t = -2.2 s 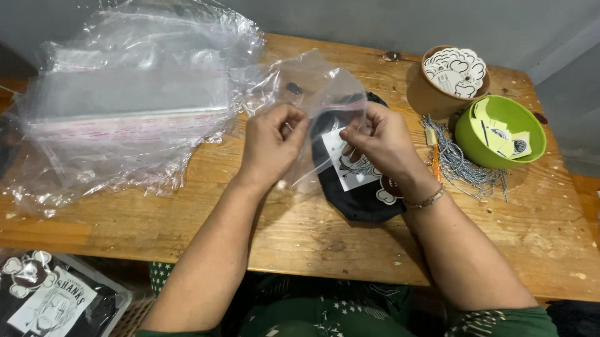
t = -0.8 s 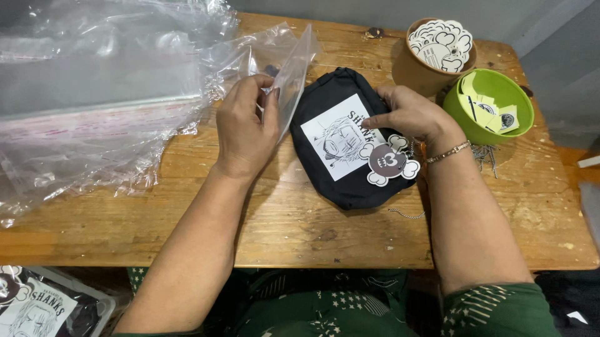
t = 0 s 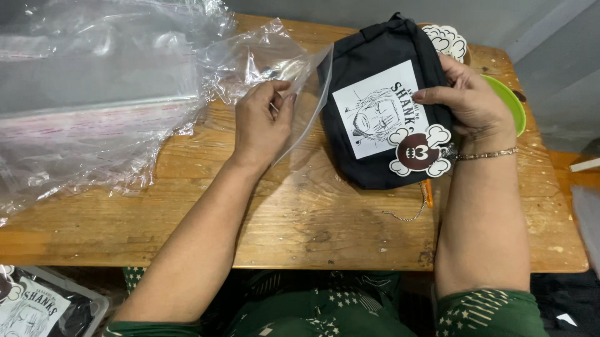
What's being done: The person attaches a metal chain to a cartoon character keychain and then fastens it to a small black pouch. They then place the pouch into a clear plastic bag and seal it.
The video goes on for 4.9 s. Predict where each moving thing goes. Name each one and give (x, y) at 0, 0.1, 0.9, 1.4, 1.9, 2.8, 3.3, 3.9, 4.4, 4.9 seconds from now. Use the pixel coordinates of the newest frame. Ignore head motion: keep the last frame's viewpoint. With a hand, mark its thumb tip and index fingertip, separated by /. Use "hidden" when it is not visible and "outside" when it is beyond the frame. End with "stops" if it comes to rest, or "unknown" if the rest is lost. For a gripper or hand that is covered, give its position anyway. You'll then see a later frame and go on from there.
black pouch with Shanks print and skull keychain: (384, 105) (386, 110) (320, 180) (314, 176) (372, 148) (361, 161) (351, 184) (355, 165) (353, 161) (349, 153)
clear plastic zip bag: (272, 77) (272, 74) (268, 70) (275, 70) (274, 58) (281, 57) (289, 62) (289, 60) (283, 61) (285, 67)
left hand: (289, 99)/(290, 87) (286, 98)/(279, 80) (289, 86)/(300, 89) (291, 99)/(300, 107) (302, 90)/(305, 75) (301, 102)/(290, 97) (301, 112)/(313, 109) (304, 107)/(313, 97) (292, 103)/(301, 97) (306, 130)/(324, 116)
right hand: (413, 98)/(409, 68) (417, 101)/(411, 76) (345, 155)/(331, 134) (332, 147)/(317, 126) (399, 115)/(376, 85) (381, 126)/(366, 114) (359, 152)/(337, 135) (360, 140)/(351, 129) (359, 132)/(352, 123) (348, 123)/(352, 87)

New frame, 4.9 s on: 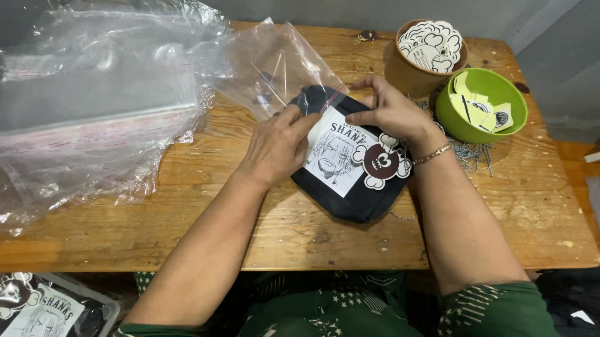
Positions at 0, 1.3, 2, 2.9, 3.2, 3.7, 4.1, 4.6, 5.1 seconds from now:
black pouch with Shanks print and skull keychain: (345, 155) (321, 130) (311, 118) (309, 113) (298, 108) (296, 96) (290, 96) (291, 91) (289, 91)
clear plastic zip bag: (279, 73) (276, 71) (280, 68) (276, 66) (272, 62) (281, 62) stops
left hand: (303, 134)/(320, 120) (281, 89)/(282, 100) (280, 102)/(291, 96) (268, 91)/(288, 85) (275, 97)/(288, 93) (281, 121)/(263, 109) (267, 121)/(241, 106) (281, 129)/(251, 105) (267, 129)/(251, 118)
right hand: (345, 125)/(348, 89) (341, 103)/(347, 84) (376, 179)/(373, 142) (358, 174)/(332, 119) (334, 158)/(320, 131) (319, 147)/(313, 121) (312, 156)/(312, 98) (320, 141)/(323, 99) (321, 154)/(336, 78)

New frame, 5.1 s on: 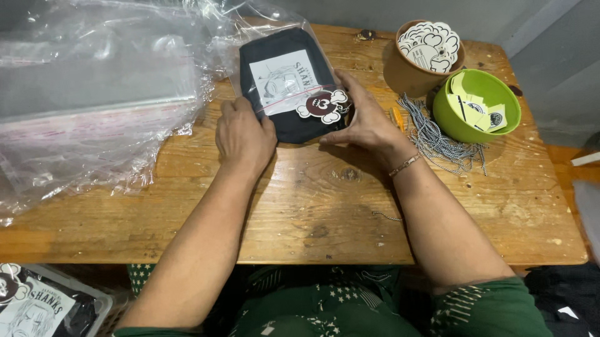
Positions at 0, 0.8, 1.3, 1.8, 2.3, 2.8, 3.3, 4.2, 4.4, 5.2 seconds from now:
black pouch with Shanks print and skull keychain: (289, 84) (292, 87) (301, 94) (304, 101) (307, 87) (307, 82) (303, 85) (305, 86) (303, 88) (294, 73)
clear plastic zip bag: (279, 58) (288, 61) (298, 63) (300, 67) (300, 64) (298, 67) (297, 69) (300, 70) (298, 70) (298, 80)
left hand: (266, 123)/(250, 111) (276, 124)/(266, 127) (273, 113)/(265, 113) (281, 123)/(272, 119) (282, 121)/(278, 116) (289, 131)/(279, 125) (295, 136)/(286, 106) (297, 134)/(291, 114) (298, 124)/(287, 120) (311, 127)/(304, 121)
right hand: (320, 149)/(336, 73) (319, 137)/(339, 91) (344, 120)/(348, 93) (329, 125)/(345, 101) (319, 147)/(328, 113) (329, 144)/(343, 85) (349, 88)/(349, 83) (345, 111)/(351, 101) (341, 129)/(345, 99) (346, 118)/(356, 90)

